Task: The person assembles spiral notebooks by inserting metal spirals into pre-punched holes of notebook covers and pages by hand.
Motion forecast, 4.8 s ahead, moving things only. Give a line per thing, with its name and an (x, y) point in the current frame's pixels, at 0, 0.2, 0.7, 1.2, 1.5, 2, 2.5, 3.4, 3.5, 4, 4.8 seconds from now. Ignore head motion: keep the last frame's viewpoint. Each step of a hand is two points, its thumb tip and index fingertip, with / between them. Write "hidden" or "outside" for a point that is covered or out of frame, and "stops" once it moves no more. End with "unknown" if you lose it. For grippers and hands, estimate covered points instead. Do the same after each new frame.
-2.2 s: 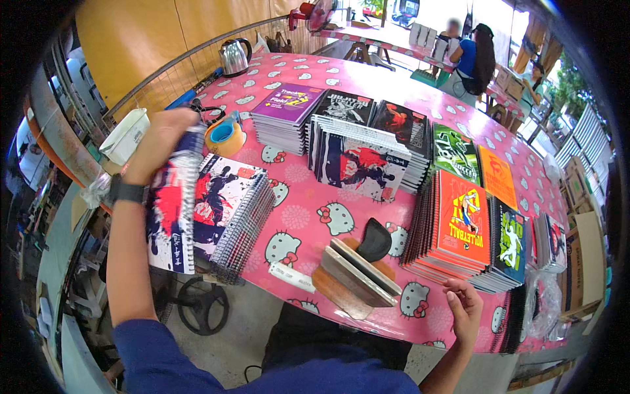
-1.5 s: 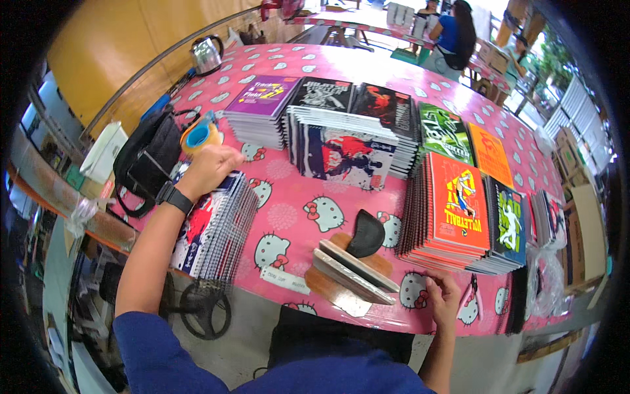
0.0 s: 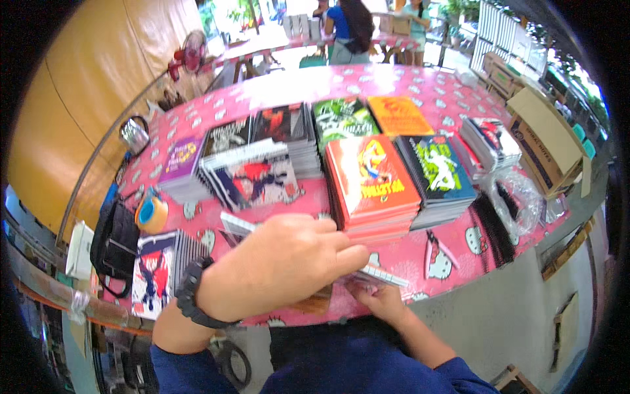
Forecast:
navy, white and red punched notebook: (315, 261) (318, 274) (290, 259) (282, 266) (276, 263) (297, 264) (290, 253) (281, 257) (281, 258) (287, 261) (277, 261)
black metal spiral coil: hidden hidden hidden hidden hidden (503, 214) (375, 259) (372, 268) (372, 265) (380, 289) (372, 297)
left hand: (338, 273)/(353, 258) (342, 286)/(361, 274) (247, 270)/(226, 245) (220, 242)/(232, 230) (215, 241)/(224, 225) (348, 285)/(325, 245) (346, 260)/(340, 241) (334, 268)/(333, 262) (334, 265)/(333, 259) (343, 283)/(343, 272) (340, 286)/(341, 274)
right hand: (350, 286)/(353, 283) (348, 295)/(350, 287) (319, 283)/(324, 257) (457, 221)/(458, 219) (469, 223)/(475, 223) (501, 195)/(503, 189) (368, 264)/(359, 245) (356, 273)/(350, 260) (356, 271)/(350, 258) (345, 265)/(338, 263) (295, 249)/(290, 222)

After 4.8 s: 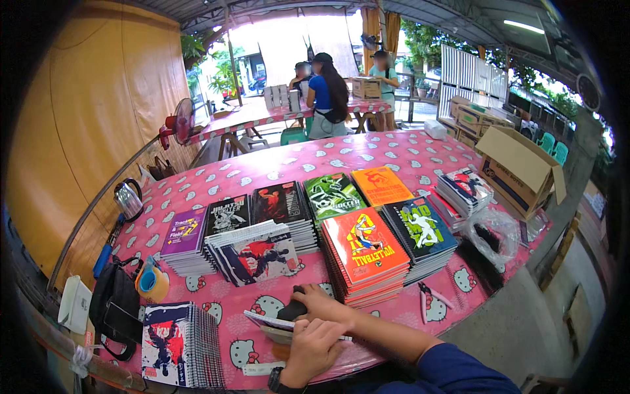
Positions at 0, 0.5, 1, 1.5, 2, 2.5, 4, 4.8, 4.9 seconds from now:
black metal spiral coil: (379, 347) (385, 339) (391, 339) (373, 337) (363, 340) (355, 341) (335, 330) (317, 325) (315, 321)
black rubber pad: (293, 309) (343, 312) (354, 318) (354, 321) (346, 318) (331, 324) (298, 312) (280, 302) (280, 304)
left hand: (350, 343)/(349, 332) (347, 342)/(347, 329) (342, 339)/(341, 332) (319, 341)/(311, 315) (308, 341)/(296, 312) (305, 339)/(289, 308) (271, 322)/(252, 305) stops
right hand: (298, 318)/(290, 295) (347, 320)/(335, 316) (356, 332)/(347, 316) (364, 328)/(352, 320) (352, 325)/(340, 316) (339, 326)/(319, 317) (311, 315)/(296, 305) (289, 312)/(276, 301) (296, 309)/(282, 299)

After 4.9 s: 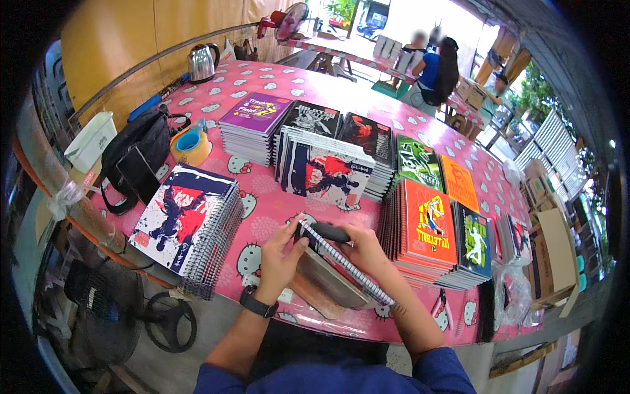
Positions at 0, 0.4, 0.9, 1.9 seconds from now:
navy, white and red punched notebook: (343, 264) (365, 264) (363, 269) (178, 218)
black metal spiral coil: (352, 268) (368, 258) (366, 264) (207, 233)
black rubber pad: (330, 232) (364, 244) stops
left hand: (307, 242)/(300, 216) (350, 260)/(355, 249) (364, 267)/(369, 254) (125, 240)/(125, 225)
right hand: (342, 245)/(335, 228) (363, 270)/(375, 249) (370, 284)/(382, 260) (376, 287)/(377, 277)

